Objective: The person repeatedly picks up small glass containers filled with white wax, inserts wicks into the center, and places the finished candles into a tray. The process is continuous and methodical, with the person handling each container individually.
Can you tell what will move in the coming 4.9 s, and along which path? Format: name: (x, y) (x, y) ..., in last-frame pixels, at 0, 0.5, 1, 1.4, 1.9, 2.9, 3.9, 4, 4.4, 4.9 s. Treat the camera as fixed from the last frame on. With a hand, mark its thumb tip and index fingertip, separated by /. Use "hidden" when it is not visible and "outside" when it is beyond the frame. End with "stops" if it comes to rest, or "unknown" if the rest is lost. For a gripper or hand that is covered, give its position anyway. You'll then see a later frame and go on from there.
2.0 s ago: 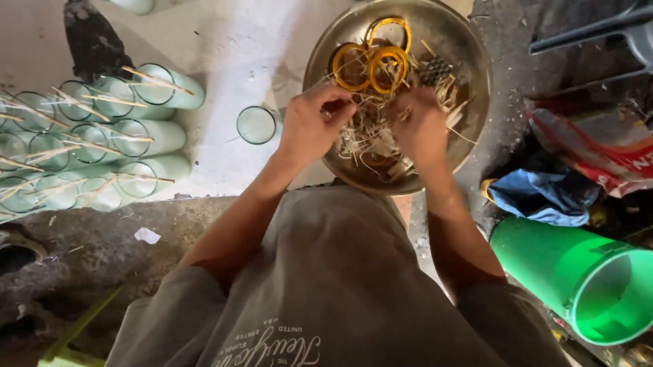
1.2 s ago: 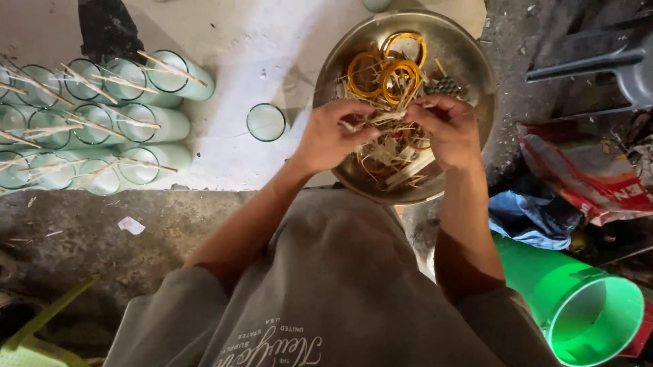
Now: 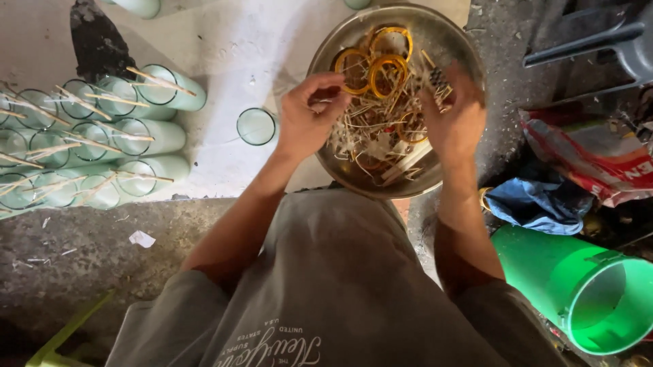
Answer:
wooden wick-holder stick: hidden hidden (392, 114) (404, 127) (362, 105) (245, 123) (231, 125) (230, 122) (233, 127) (234, 129)
left hand: (350, 96)/(345, 79) (342, 107)/(339, 98) (389, 124)/(390, 120) (356, 87)/(355, 86) (363, 100)/(355, 92) (211, 157)/(194, 134) (225, 127)/(226, 123) (225, 128)/(226, 123) (225, 130)/(230, 126) (224, 132)/(213, 136)
right hand: (418, 86)/(431, 74) (379, 135)/(381, 122) (382, 118)/(390, 104) (410, 134)/(436, 91) (369, 121)/(371, 108) (262, 134)/(251, 132) (227, 124)/(231, 120) (226, 125)/(230, 122) (225, 122)/(230, 123) (231, 122)/(235, 120)

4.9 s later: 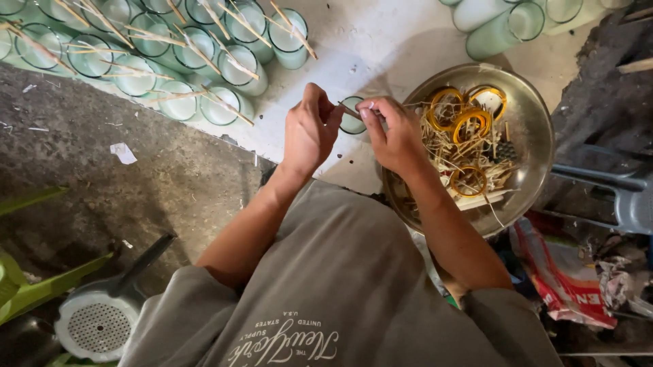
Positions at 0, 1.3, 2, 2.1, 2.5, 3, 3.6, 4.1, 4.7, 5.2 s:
white glass candle jar: hidden hidden (413, 26) (386, 34) (357, 96) stops
wooden wick-holder stick: (350, 112) (281, 72) stops
wooden wick-holder stick: hidden hidden hidden hidden hidden (563, 193) (529, 209) (452, 128) (393, 81) (364, 99)
left hand: (338, 110)/(328, 109) (383, 110)/(381, 109) (407, 42)/(408, 32) (388, 61)/(385, 55) (374, 137)/(374, 125) (547, 204)/(539, 199) (498, 168)/(485, 172) (449, 114)/(443, 105) (361, 72)/(359, 55) (356, 84)/(360, 66)
right hand: (360, 108)/(361, 106) (394, 122)/(429, 99) (533, 194)/(534, 192) (528, 181)/(529, 181) (522, 159)/(528, 161) (558, 184)/(564, 180) (518, 224)/(525, 221) (451, 144)/(459, 133) (414, 92)/(403, 86) (379, 106)/(373, 100)

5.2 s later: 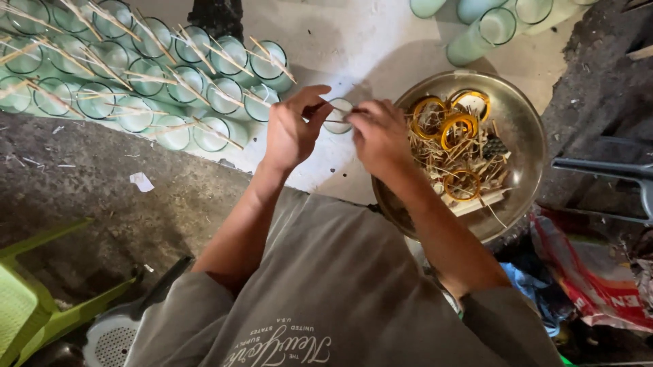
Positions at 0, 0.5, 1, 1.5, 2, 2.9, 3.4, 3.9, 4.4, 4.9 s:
white glass candle jar: (339, 115) (339, 115) (339, 115) (339, 115) (278, 148) (255, 139) stops
pale green glass candle jar: (482, 37) (482, 37) (482, 37) (482, 37) (482, 37) (482, 37) (469, 46) (455, 33) (360, 121) (362, 162)
steel bowl of sticks and rings: (458, 158) (458, 158) (458, 158) (458, 158) (458, 158) (458, 158) (444, 150) (467, 153) (465, 147) (477, 145)
wooden wick-holder stick: (339, 120) (331, 112) (328, 107) (257, 140) stops
left hand: (326, 108)/(328, 91) (310, 115)/(331, 82) (320, 115)/(321, 97) (323, 162)/(322, 157) (242, 147)/(218, 165) (390, 164)/(386, 143) (467, 42)/(451, 33) (436, 48)/(440, 48) (355, 141)/(358, 144) (358, 185)/(362, 176)
right hand: (355, 125)/(348, 120) (322, 117)/(333, 108) (335, 109)/(336, 105) (335, 141)/(333, 126) (280, 167)/(277, 161) (421, 165)/(421, 158) (516, 197)/(524, 218) (552, 166)/(554, 185) (552, 163)/(561, 163) (447, 164)/(436, 166)

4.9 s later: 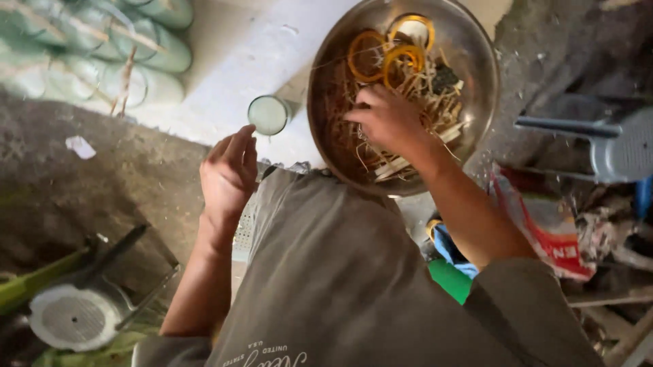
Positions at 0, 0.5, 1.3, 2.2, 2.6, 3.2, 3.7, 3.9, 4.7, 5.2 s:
pale green glass candle jar: (269, 114) (269, 114) (269, 114) (269, 114) (269, 114) (269, 114) (269, 114) (269, 114) (269, 114) (228, 20)
wooden wick-holder stick: hidden hidden hidden (413, 136) (355, 126) (296, 109) (252, 113) (257, 112) (258, 118) (218, 12)
left hand: (250, 141)/(254, 130) (333, 153)/(334, 140) (405, 129)/(407, 118) (418, 104)/(400, 110) (364, 125)/(355, 122) (267, 140)/(270, 136) (242, 119)/(238, 114) (242, 117)/(240, 115) (239, 120)/(231, 121) (193, 124)/(191, 142)
right hand: (364, 118)/(353, 120) (369, 121)/(371, 111) (390, 140)/(397, 132) (414, 158)/(415, 154) (378, 152)/(370, 138) (302, 115)/(295, 115) (263, 122)/(252, 122) (264, 121)/(256, 118) (248, 124)/(247, 113) (217, 47)/outside

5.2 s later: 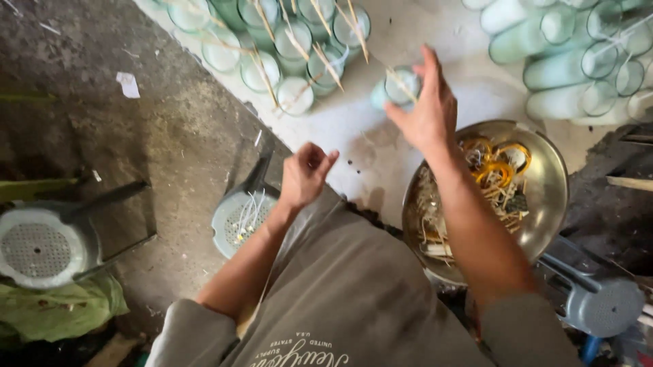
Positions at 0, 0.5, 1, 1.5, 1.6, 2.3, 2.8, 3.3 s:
pale green glass candle jar: hidden hidden hidden (394, 160) (386, 183) stops
wooden wick-holder stick: hidden hidden hidden hidden hidden (510, 213) (518, 233) (527, 258)
left hand: (337, 154)/(322, 166) outside (436, 42)/(443, 33) (391, 175)/(382, 193) (381, 192)/(376, 209) (503, 231)/(507, 223) (518, 243)/(519, 234) (520, 231)/(537, 220)
right hand: (386, 106)/(425, 49) (395, 73)/(438, 43) (527, 230)/(537, 229) (472, 192)/(473, 191) (466, 182)/(471, 182) (514, 211)/(516, 207) (513, 246)/(532, 230) (527, 274)/(537, 265)

